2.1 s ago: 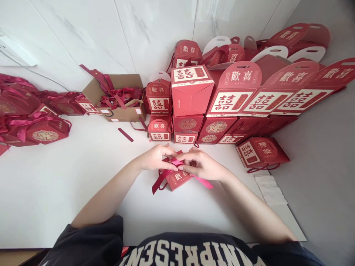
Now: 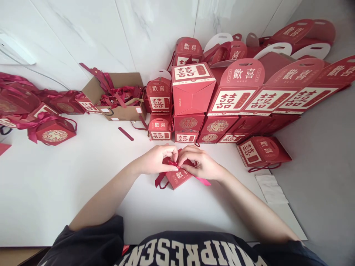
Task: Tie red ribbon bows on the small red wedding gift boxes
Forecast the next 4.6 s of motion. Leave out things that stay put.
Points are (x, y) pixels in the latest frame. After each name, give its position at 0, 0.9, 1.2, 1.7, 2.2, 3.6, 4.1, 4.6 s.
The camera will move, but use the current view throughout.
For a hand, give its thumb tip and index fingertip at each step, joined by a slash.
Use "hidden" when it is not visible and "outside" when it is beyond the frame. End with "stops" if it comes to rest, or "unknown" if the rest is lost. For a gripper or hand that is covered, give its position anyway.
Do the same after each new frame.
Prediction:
small red wedding gift box: (178, 173) (180, 170) (179, 170) (180, 170) (178, 170) (177, 166) stops
red satin ribbon: (175, 165) (185, 167) (185, 168) (180, 167) (179, 167) (175, 165) stops
left hand: (179, 170)/(175, 163) (174, 164)/(175, 168) (174, 163)/(172, 168) (177, 167)/(172, 167) (165, 168)/(162, 174) (158, 163)/(167, 166) (166, 159)/(165, 162) (165, 161)/(169, 163)
right hand: (182, 167)/(179, 169) (182, 159)/(179, 158) (180, 166)/(176, 161) (182, 166)/(181, 164) (190, 162)/(192, 165) (185, 165)/(189, 164) (186, 161)/(187, 168) (185, 161)/(189, 168)

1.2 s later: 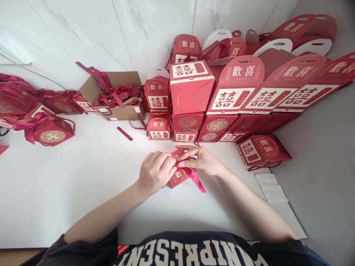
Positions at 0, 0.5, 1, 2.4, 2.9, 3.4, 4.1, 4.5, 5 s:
red satin ribbon: (184, 168) (180, 167) (178, 167) (174, 166) (175, 165) (173, 164) stops
left hand: (173, 163)/(171, 168) (177, 167)/(171, 167) (164, 168)/(161, 174) (157, 163)/(166, 166) (164, 159)/(164, 162) (164, 162)/(168, 163) (159, 159)/(165, 158) (168, 155)/(168, 163) (170, 158)/(165, 167)
right hand: (179, 166)/(176, 161) (181, 166)/(180, 164) (189, 162)/(191, 165) (185, 164)/(188, 164) (185, 161)/(186, 168) (184, 161)/(188, 168) (184, 161)/(188, 168) (182, 157)/(183, 157) (185, 163)/(187, 168)

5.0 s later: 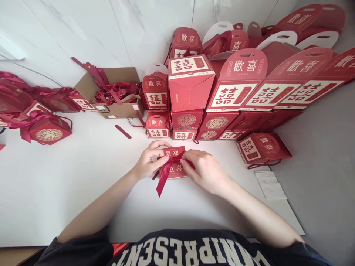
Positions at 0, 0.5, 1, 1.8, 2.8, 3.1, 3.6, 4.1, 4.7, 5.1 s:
left hand: (168, 156)/(164, 165) (167, 151)/(165, 162) (174, 166)/(173, 163) (173, 170)/(174, 163) (168, 160)/(162, 166) (166, 159)/(160, 165) (168, 168)/(159, 167) (168, 166)/(161, 168) (168, 157)/(154, 162) (166, 156)/(151, 161)
right hand: (184, 161)/(186, 166) (186, 160)/(191, 175) (196, 162)/(197, 166) (182, 163)/(188, 167) (175, 164)/(173, 165) (174, 164)/(174, 166) (183, 155)/(185, 158) (183, 156)/(188, 162) (182, 159)/(189, 165) (181, 157)/(189, 162)

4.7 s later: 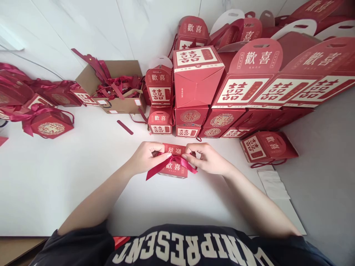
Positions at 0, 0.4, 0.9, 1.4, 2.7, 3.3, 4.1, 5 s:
left hand: (170, 154)/(156, 159) (168, 153)/(153, 157) (166, 149)/(161, 159) (168, 151)/(154, 156) (163, 170)/(159, 177) unknown
right hand: (185, 156)/(191, 163) (184, 154)/(192, 160) (193, 148)/(194, 154) (194, 167)/(201, 173) (187, 152)/(197, 158) (190, 148)/(190, 151) (188, 153)/(189, 155) (188, 152)/(191, 163)

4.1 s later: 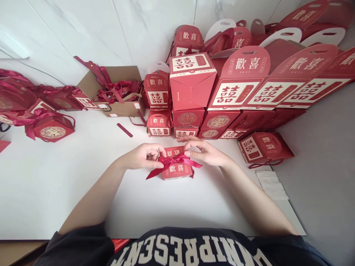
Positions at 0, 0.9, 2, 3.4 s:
left hand: (164, 164)/(163, 159) (164, 166)/(156, 163) (163, 155)/(155, 162) (157, 170)/(148, 170)
right hand: (186, 154)/(187, 156) (186, 154)/(189, 164) (193, 176)/(199, 179) (182, 155)/(189, 160)

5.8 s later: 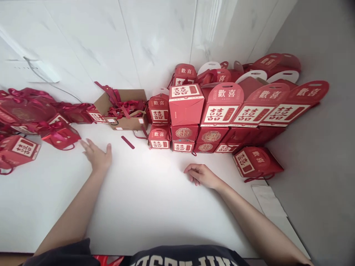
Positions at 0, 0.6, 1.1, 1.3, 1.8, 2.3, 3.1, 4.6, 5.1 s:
small red wedding gift box: (256, 163) (246, 161) (198, 172) (179, 172) (178, 170) (178, 165) (177, 162) (167, 165) (167, 165)
left hand: (120, 144)/(107, 136) (148, 149)/(141, 138) (143, 148)/(140, 139) (142, 148)/(142, 141) (174, 184)/(180, 180) (171, 177)/(172, 170) (171, 176)/(175, 171) (114, 97)/(113, 96) (119, 103)/(118, 100)
right hand: (190, 171)/(186, 174) (243, 158)/(256, 155) (205, 166)/(201, 168) (205, 158)/(197, 157) (185, 176)/(189, 184) (183, 170)/(173, 164) (179, 164)/(170, 155) (198, 153)/(196, 155) (201, 148)/(197, 151)

